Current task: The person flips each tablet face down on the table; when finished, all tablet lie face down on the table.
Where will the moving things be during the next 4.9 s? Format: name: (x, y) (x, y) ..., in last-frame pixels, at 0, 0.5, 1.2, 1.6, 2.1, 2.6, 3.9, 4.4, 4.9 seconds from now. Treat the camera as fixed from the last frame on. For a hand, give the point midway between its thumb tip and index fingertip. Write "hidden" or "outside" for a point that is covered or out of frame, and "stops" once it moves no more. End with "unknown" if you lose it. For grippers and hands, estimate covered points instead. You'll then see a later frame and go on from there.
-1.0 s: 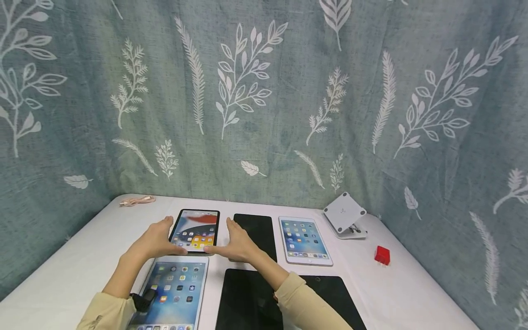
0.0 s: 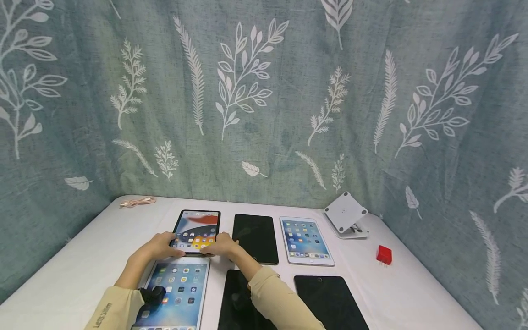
dark-bezel tablet with grey-green back: (196, 231) (197, 222) (205, 217) (205, 220) (193, 217) (188, 216) (196, 229) stops
left hand: (191, 242) (195, 242) (209, 240) (210, 234) (195, 215) (189, 215) (184, 241) (185, 244) (208, 237)
right hand: (216, 245) (219, 224) (221, 213) (215, 211) (196, 227) (196, 236) (206, 248) (207, 248) (220, 233)

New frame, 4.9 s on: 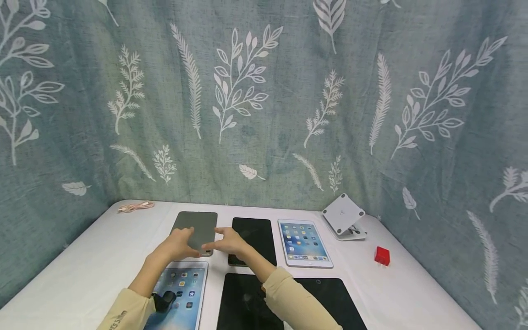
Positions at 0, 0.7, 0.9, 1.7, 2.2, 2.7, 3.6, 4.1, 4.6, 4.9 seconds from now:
small black tablet with grey back: (252, 240) (252, 240) (252, 240) (253, 241) (254, 240) (253, 240) (252, 235) (252, 226) (249, 224) (243, 224)
left hand: (205, 240) (246, 247) (246, 251) (245, 258) (245, 258) (244, 258) (246, 253) (252, 249) (258, 240) (250, 226)
right hand: (217, 236) (255, 235) (262, 237) (273, 248) (273, 247) (273, 247) (275, 233) (271, 216) (260, 211) (250, 219)

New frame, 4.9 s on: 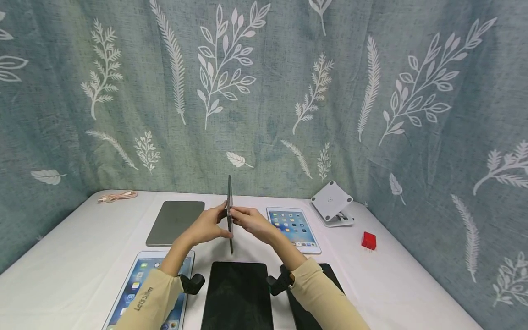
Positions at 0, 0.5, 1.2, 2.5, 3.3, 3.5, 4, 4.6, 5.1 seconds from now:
small black tablet with grey back: (230, 214) (222, 213) (222, 214) (233, 224) stops
left hand: (238, 215) (225, 210) (221, 220) (227, 238) (246, 235) (256, 237) (275, 243) (288, 246) (286, 246)
right hand: (238, 208) (232, 228) (238, 231) (252, 239) (257, 226) (265, 226) (301, 229) (317, 244) (313, 243)

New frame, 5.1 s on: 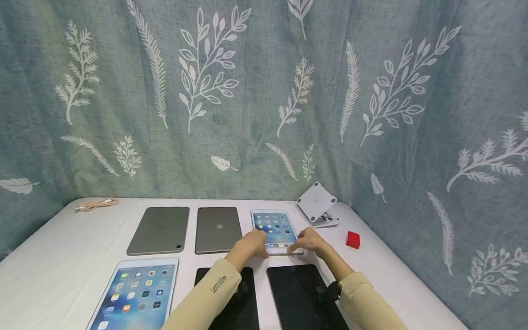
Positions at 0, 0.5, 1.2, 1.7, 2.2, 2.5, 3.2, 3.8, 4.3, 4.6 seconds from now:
small white tablet with gold back: (276, 231) (277, 221) (273, 218) (265, 226) (258, 220) (264, 225) (270, 232) stops
left hand: (272, 248) (275, 248) (284, 233) (271, 213) (263, 225) (265, 237) (271, 248) (273, 247) (245, 243) (216, 247)
right hand: (298, 243) (301, 219) (287, 207) (275, 227) (273, 235) (282, 242) (293, 247) (290, 243) (269, 238) (241, 241)

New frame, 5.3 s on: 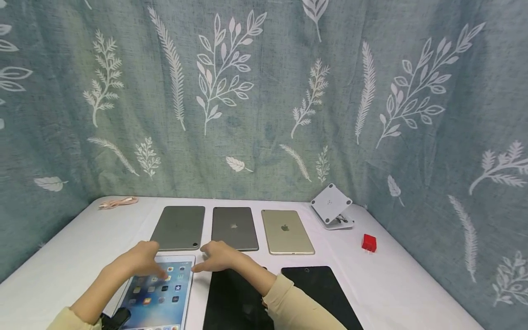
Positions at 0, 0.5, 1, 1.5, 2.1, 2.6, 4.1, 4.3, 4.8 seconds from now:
large white tablet with gold back: (156, 293) (155, 294) (155, 292) (156, 290) (167, 285) (171, 283) (140, 284) (136, 287) (141, 293)
left hand: (174, 263) (165, 272) (165, 274) unknown
right hand: (206, 256) (201, 272) (197, 261) (200, 248) (202, 234) (194, 226) (166, 257) (163, 261) (170, 277)

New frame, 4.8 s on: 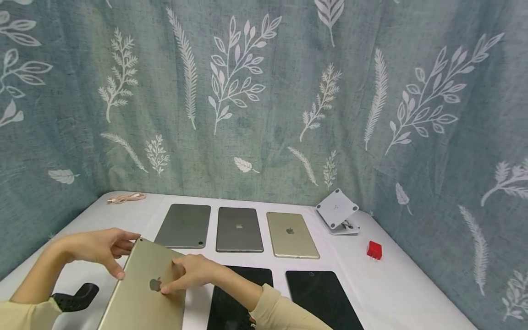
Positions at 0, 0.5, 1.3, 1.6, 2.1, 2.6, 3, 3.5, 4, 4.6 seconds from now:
large black tablet: (241, 303) (241, 303) (241, 303) (242, 302) (243, 298) (243, 297) (242, 296) (244, 291) (246, 286) (246, 282)
left hand: (145, 250) (147, 267) (218, 276) (232, 284) (229, 278) (229, 278) unknown
right hand: (177, 273) (185, 280) (243, 276) (262, 275) (267, 272) (268, 272) (269, 260) (269, 249) (268, 235) (256, 226)

